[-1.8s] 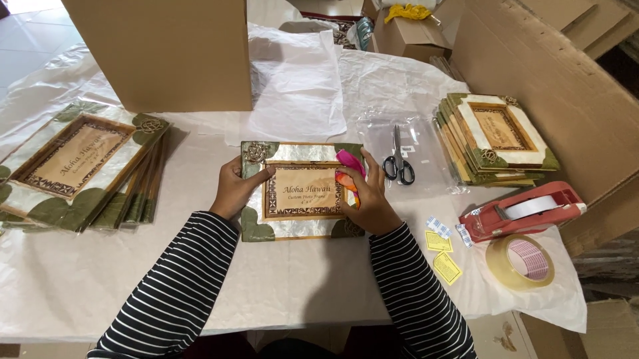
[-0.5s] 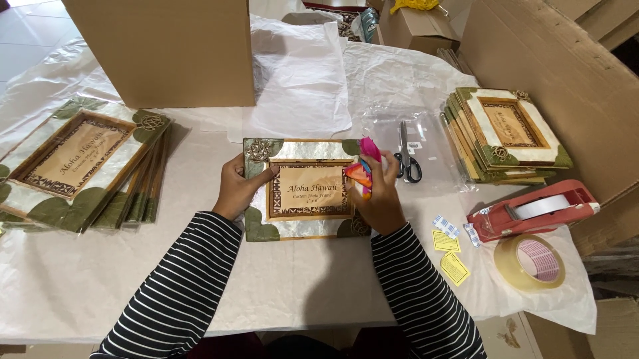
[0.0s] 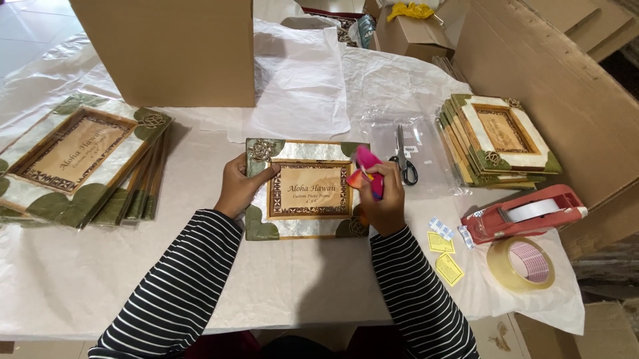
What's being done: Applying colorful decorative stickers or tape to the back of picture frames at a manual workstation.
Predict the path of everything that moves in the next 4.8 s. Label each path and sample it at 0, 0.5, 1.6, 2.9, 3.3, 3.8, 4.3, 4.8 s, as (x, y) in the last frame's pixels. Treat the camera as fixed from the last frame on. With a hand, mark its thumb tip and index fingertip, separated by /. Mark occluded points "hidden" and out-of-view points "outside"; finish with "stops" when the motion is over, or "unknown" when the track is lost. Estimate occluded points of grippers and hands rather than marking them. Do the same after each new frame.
green and white Aloha Hawaii picture frame: (308, 189) (310, 193) (310, 190) (315, 194) (323, 200) stops
pink, orange and blue cloth: (366, 172) (278, 231) (341, 209) (374, 179) (394, 183) (373, 170) (386, 171) (404, 173)
left hand: (283, 168)/(275, 161) (286, 170)/(275, 161) (286, 171)/(277, 162) (278, 169)/(275, 163) (290, 183)/(280, 173) stops
right hand: (368, 178)/(368, 174) (291, 239)/(281, 220) (351, 213)/(349, 209) (378, 172)/(390, 163) (396, 173)/(414, 180) (380, 181)/(381, 162) (393, 176)/(397, 165) (411, 177)/(417, 172)

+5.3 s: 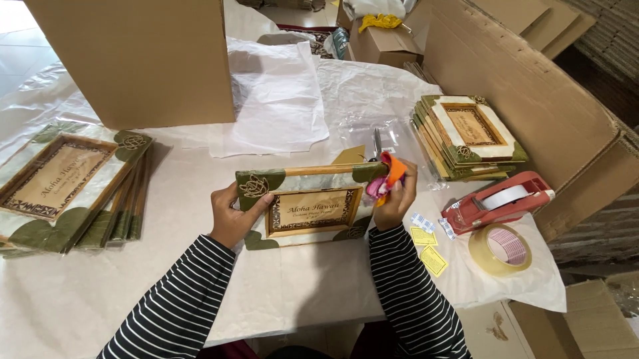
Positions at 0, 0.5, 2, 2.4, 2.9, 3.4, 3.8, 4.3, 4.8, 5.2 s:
green and white Aloha Hawaii picture frame: (309, 206) (307, 205) (309, 203) (309, 203) (309, 203) (309, 201) (301, 198) (290, 186) (280, 178) (284, 179)
pink, orange and blue cloth: (385, 177) (381, 174) (381, 172) (380, 173) (381, 173) (377, 171) (358, 171) (347, 174) (341, 175) (354, 172)
left hand: (270, 194)/(262, 185) (270, 192)/(263, 186) (277, 195)/(263, 177) (274, 194)/(262, 176) (275, 192)/(262, 174) (273, 190)/(261, 174) (264, 178)/(251, 161) (250, 167)/(236, 159) (238, 163)/(223, 159) (239, 163)/(228, 162)
right hand: (399, 179)/(390, 164) (384, 175)/(377, 163) (385, 173)/(377, 159) (384, 174)/(375, 161) (385, 175)/(377, 159) (383, 169)/(371, 160) (358, 170)/(350, 173) (340, 178)/(338, 170) (337, 178)/(339, 169) (354, 174)/(356, 169)

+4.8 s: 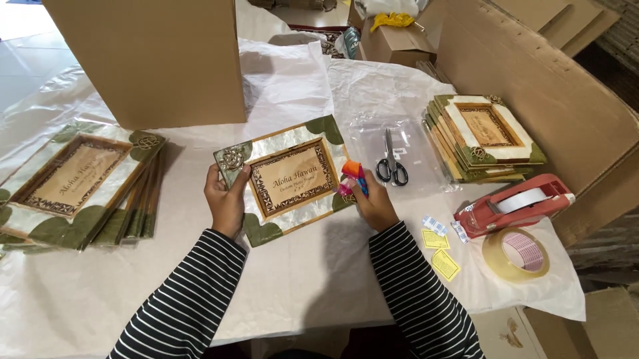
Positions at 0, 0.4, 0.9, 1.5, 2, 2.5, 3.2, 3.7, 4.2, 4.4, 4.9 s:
green and white Aloha Hawaii picture frame: (291, 179) (294, 181) (288, 183) (295, 184) (296, 191) (298, 191) (299, 191) (299, 195) stops
pink, orange and blue cloth: (351, 177) (364, 174) (342, 195) (366, 187) (351, 192) (357, 192) (361, 193) (377, 186) (336, 208) (324, 218) (309, 218)
left hand: (249, 165)/(235, 161) (250, 165)/(239, 163) (242, 166)/(235, 167) (248, 165)/(241, 163) (250, 168)/(245, 164) (248, 168)/(245, 162) (251, 169)/(246, 161) (255, 171)/(249, 166) (251, 174)/(248, 173) stops
right hand: (347, 180)/(349, 171) (364, 176)/(366, 171) (344, 200)/(345, 191) (367, 179)/(373, 173) (349, 188)/(355, 185) (356, 184)/(360, 183) (361, 180)/(361, 181) (373, 172)/(380, 170) (323, 219)/(331, 200) (311, 235)/(313, 212) (303, 244)/(298, 221)

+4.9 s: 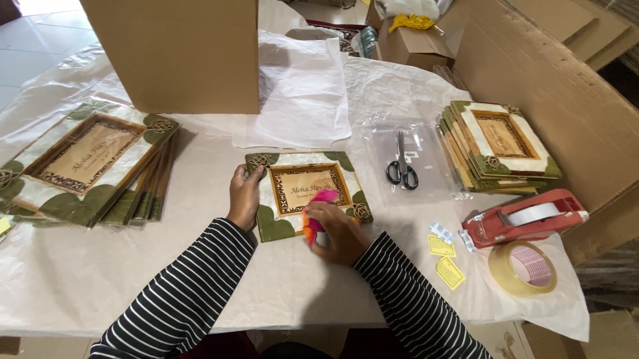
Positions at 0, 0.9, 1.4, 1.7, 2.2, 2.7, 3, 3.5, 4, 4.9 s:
green and white Aloha Hawaii picture frame: (307, 192) (310, 190) (317, 193) (299, 199) (293, 186) (292, 185) (289, 186) stops
pink, orange and blue cloth: (316, 213) (308, 214) (339, 213) (331, 214) (336, 209) (319, 215) (322, 217) (330, 210) (333, 219) (330, 226)
left hand: (262, 167)/(259, 165) (259, 164)/(260, 161) (274, 184)/(260, 144) (284, 185)/(271, 171) (275, 175)/(255, 185) (282, 185)/(260, 189) (277, 181)/(258, 187) (273, 176)/(253, 183) (274, 179)/(252, 183) (276, 200)/(259, 192)
right hand: (308, 238)/(306, 215) (304, 231)/(302, 220) (336, 243)/(341, 224) (330, 242)/(337, 226) (331, 218)/(334, 213) (325, 254)/(307, 224) (327, 257)/(311, 229) (317, 224)/(318, 207) (328, 240)/(322, 227) (336, 288)/(325, 246)

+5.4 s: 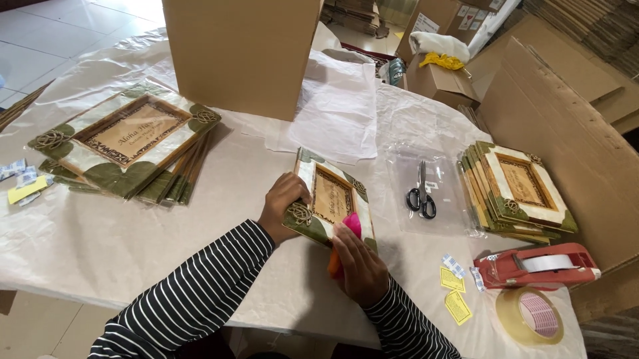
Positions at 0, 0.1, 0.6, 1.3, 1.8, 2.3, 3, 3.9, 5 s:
green and white Aloha Hawaii picture frame: (329, 199) (330, 201) (333, 207) (324, 197) (327, 194) (342, 217) (377, 231) (340, 199) (345, 202)
pink, orange and blue cloth: (345, 237) (342, 239) (332, 246) (359, 240) (377, 235) (394, 259) (434, 258) (366, 202) (345, 218)
left hand: (322, 221)/(308, 206) (323, 225)/(309, 208) (323, 224)/(310, 211) (319, 199)/(298, 193) (318, 192)/(303, 193) (327, 207)/(317, 208) (342, 228)/(336, 213) (324, 186)/(313, 183) (312, 209)/(313, 208)
right hand: (327, 264)/(335, 240) (325, 261)/(330, 244) (324, 278)/(321, 266) (341, 256)/(359, 230) (366, 234)/(378, 220) (374, 256)/(411, 259) (438, 249)/(463, 273) (351, 230)/(364, 200) (322, 252)/(338, 217)

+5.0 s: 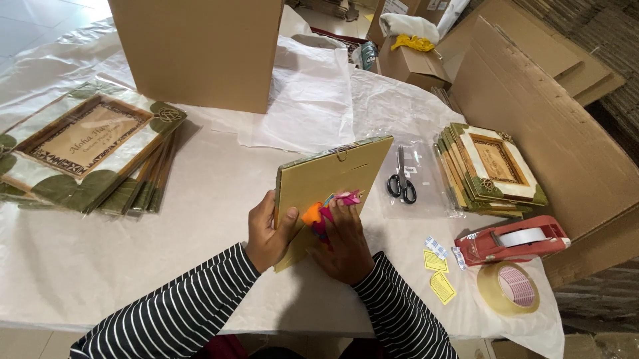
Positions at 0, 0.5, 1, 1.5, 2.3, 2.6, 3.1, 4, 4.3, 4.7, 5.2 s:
green and white Aloha Hawaii picture frame: (326, 197) (337, 200) (358, 220) (349, 207) (312, 189) (303, 184) (297, 185) (294, 196) stops
pink, orange and blue cloth: (326, 212) (332, 218) (354, 238) (356, 218) (288, 237) (303, 217) (302, 225) (332, 222) (331, 219) (314, 224) (305, 240)
left hand: (291, 207)/(293, 206) (293, 223)/(299, 207) (311, 264)/(318, 240) (298, 243)/(308, 227) (272, 186)/(283, 174) (257, 170)/(272, 162) (252, 164)/(268, 166) (287, 185)/(267, 173) (303, 194)/(271, 175) (305, 197)/(271, 174) (304, 199)/(273, 175)
right hand: (306, 249)/(320, 212) (315, 243)/(331, 211) (314, 259)/(352, 228) (331, 238)/(364, 211) (291, 265)/(288, 242) (305, 240)/(310, 205) (314, 234)/(306, 218) (333, 225)/(338, 231) (322, 229)/(324, 218) (308, 241)/(314, 209) (300, 263)/(297, 236)

